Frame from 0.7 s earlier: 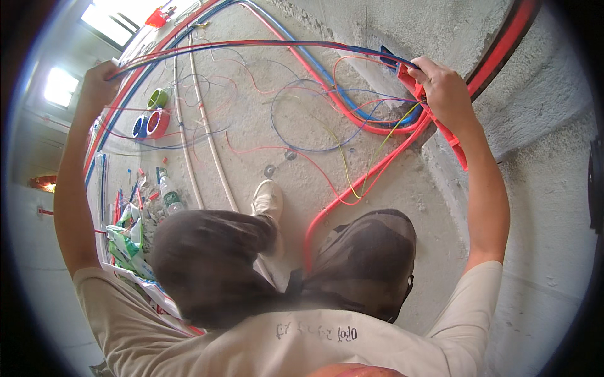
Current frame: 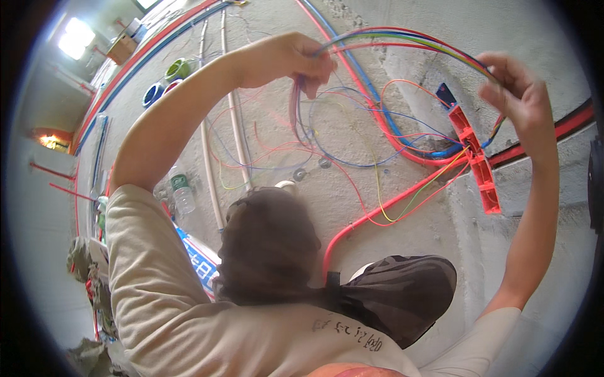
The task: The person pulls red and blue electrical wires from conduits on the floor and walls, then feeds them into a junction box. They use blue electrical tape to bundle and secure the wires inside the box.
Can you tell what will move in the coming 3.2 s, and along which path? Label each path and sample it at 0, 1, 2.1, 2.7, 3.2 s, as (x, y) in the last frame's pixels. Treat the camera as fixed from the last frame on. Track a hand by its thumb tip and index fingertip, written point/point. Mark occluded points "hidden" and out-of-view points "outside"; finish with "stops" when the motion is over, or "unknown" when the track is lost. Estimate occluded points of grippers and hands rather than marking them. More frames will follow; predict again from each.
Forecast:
bundle of red, blue and yellow-green wires: (406, 37) outside outside (362, 3) outside
left hand: (334, 66)/(320, 81) (291, 65)/(295, 52) (215, 73)/(219, 31) (208, 11)/(209, 10) outside
right hand: (480, 88)/(477, 65) outside outside (501, 89)/(507, 92) (413, 120)/(411, 121)

